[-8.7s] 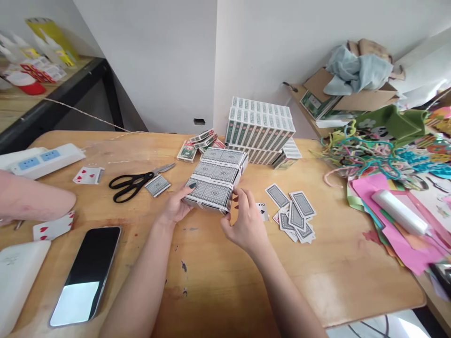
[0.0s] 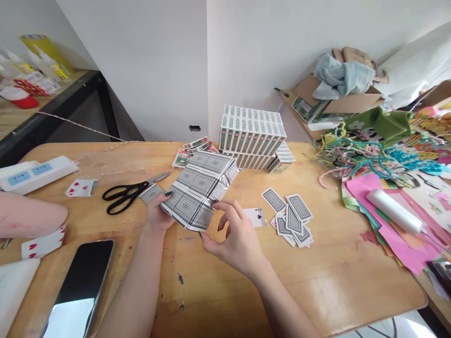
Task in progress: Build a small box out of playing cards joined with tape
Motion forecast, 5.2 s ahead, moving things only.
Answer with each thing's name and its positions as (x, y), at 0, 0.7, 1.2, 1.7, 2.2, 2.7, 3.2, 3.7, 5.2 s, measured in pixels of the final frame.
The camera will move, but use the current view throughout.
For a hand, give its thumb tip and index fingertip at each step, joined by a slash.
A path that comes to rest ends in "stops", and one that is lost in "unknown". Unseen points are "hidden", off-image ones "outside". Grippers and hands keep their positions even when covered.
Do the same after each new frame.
box made of playing cards: (199, 189) (205, 206) (210, 206) (210, 206) (211, 204) (209, 204) (210, 206) (210, 204) (208, 202)
left hand: (171, 195)/(176, 188) (181, 208)/(191, 194) (185, 209)/(194, 193) (187, 211)/(197, 197) (188, 212)/(199, 192) (187, 212)/(198, 192) (189, 209)/(198, 194) stops
right hand: (206, 235)/(211, 210) (254, 195)/(246, 192) (252, 196)/(249, 197) (256, 195)/(255, 194) (252, 195)/(249, 193) (249, 197)/(243, 198) (248, 201)/(242, 201) (248, 201)/(242, 197) (247, 194)/(246, 196)

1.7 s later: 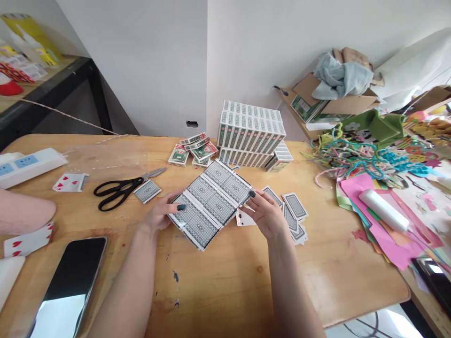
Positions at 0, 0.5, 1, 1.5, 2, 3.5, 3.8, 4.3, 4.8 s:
box made of playing cards: (209, 204) (210, 202) (207, 202) (208, 203) (209, 202) (206, 199) (207, 198) (207, 206) (211, 217)
left hand: (183, 208)/(193, 194) (185, 209)/(196, 189) (183, 209)/(195, 189) (185, 207)/(194, 191) (185, 205)/(195, 189) (184, 204)/(194, 192) (184, 204)/(194, 192) (187, 206)/(193, 199) (163, 174)/(167, 171)
right hand: (254, 193)/(253, 192) (250, 193)/(247, 191) (246, 194)/(240, 195) (245, 199)/(239, 199) (245, 199)/(240, 195) (244, 192)/(243, 194) (247, 193)/(244, 191) (245, 200)/(237, 192) (250, 201)/(241, 198)

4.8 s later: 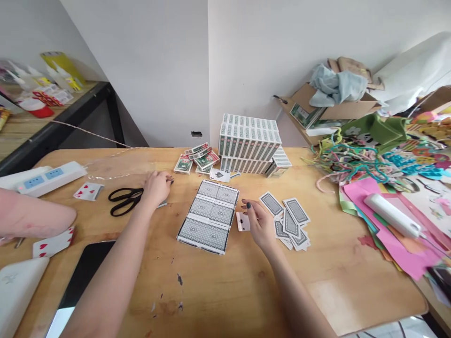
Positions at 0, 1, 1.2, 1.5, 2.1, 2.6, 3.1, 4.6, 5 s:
box made of playing cards: (209, 217) (209, 217) (209, 217) (209, 217) (209, 217) (209, 217) (208, 225) (209, 230) (209, 230)
black-handled scissors: (135, 197) (216, 227) (217, 224) (229, 218) (232, 216) (282, 201) (281, 205) (227, 181) (223, 175)
left hand: (170, 182)/(173, 178) (213, 167)/(211, 160) (209, 166)/(211, 163) (202, 181)/(195, 193) (209, 200)/(211, 193) (205, 187)/(206, 197) (211, 192)/(214, 189) (203, 194)/(205, 194) (203, 194)/(205, 193)
right hand: (250, 206)/(242, 204) (218, 277)/(226, 212) (230, 257)/(226, 214) (237, 250)/(230, 213) (238, 248)/(231, 221) (300, 206)/(297, 202) (299, 207)/(295, 205) (246, 176)/(242, 171) (234, 173)/(229, 169)

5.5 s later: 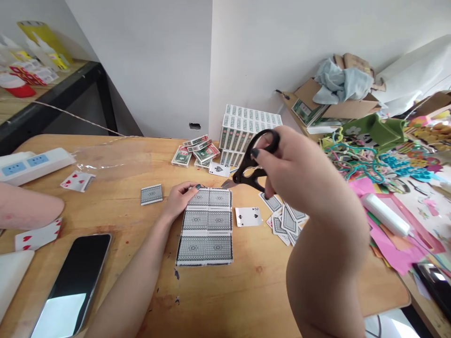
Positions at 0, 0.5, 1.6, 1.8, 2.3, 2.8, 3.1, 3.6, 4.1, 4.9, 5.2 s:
box made of playing cards: (206, 225) (207, 226) (208, 228) (206, 226) (228, 237) (219, 231) (225, 233) (208, 194) (211, 189) (204, 199) (191, 200)
black-handled scissors: (248, 167) (260, 190) (254, 194) stops
left hand: (200, 187)/(202, 188) (200, 187)/(202, 188) (225, 206)/(218, 185) (221, 203)/(218, 185) (208, 205)/(208, 176) (204, 199)/(204, 180) (209, 198)/(208, 183) (189, 178)/(178, 178) (198, 187)/(182, 193) (199, 210)/(191, 226) (214, 198)/(222, 197)
right hand: (265, 154)/(260, 152) (269, 187)/(276, 191) (235, 200)/(233, 202) (226, 198)/(224, 198) (238, 192)/(236, 183) (225, 185)/(222, 172) (229, 187)/(225, 168) (256, 183)/(254, 190) (231, 189)/(232, 188) (230, 196)/(236, 187) (220, 197)/(227, 178)

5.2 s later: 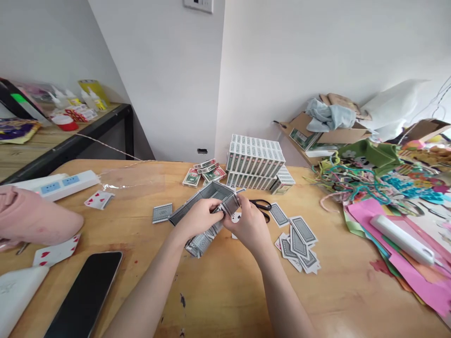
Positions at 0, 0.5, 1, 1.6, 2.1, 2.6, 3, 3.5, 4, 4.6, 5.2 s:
box made of playing cards: (204, 214) (202, 216) (200, 217) (199, 216) (204, 206) (206, 202) stops
left hand: (223, 215)/(231, 214) (220, 213)/(228, 214) (217, 212)/(228, 211) (216, 213)/(228, 210) (217, 207)/(226, 201) (218, 205)/(224, 201) (220, 209)/(226, 206) (220, 211)/(226, 207) (219, 206)/(226, 202) (220, 207)/(228, 199) (222, 208)/(229, 204)
right hand: (228, 215)/(235, 197) (228, 215)/(232, 195) (227, 216)/(232, 196) (226, 216)/(231, 195) (229, 210)/(235, 194) (233, 209)/(240, 195) (238, 209)/(240, 208) (240, 205)/(241, 211) (231, 213)/(237, 200) stops

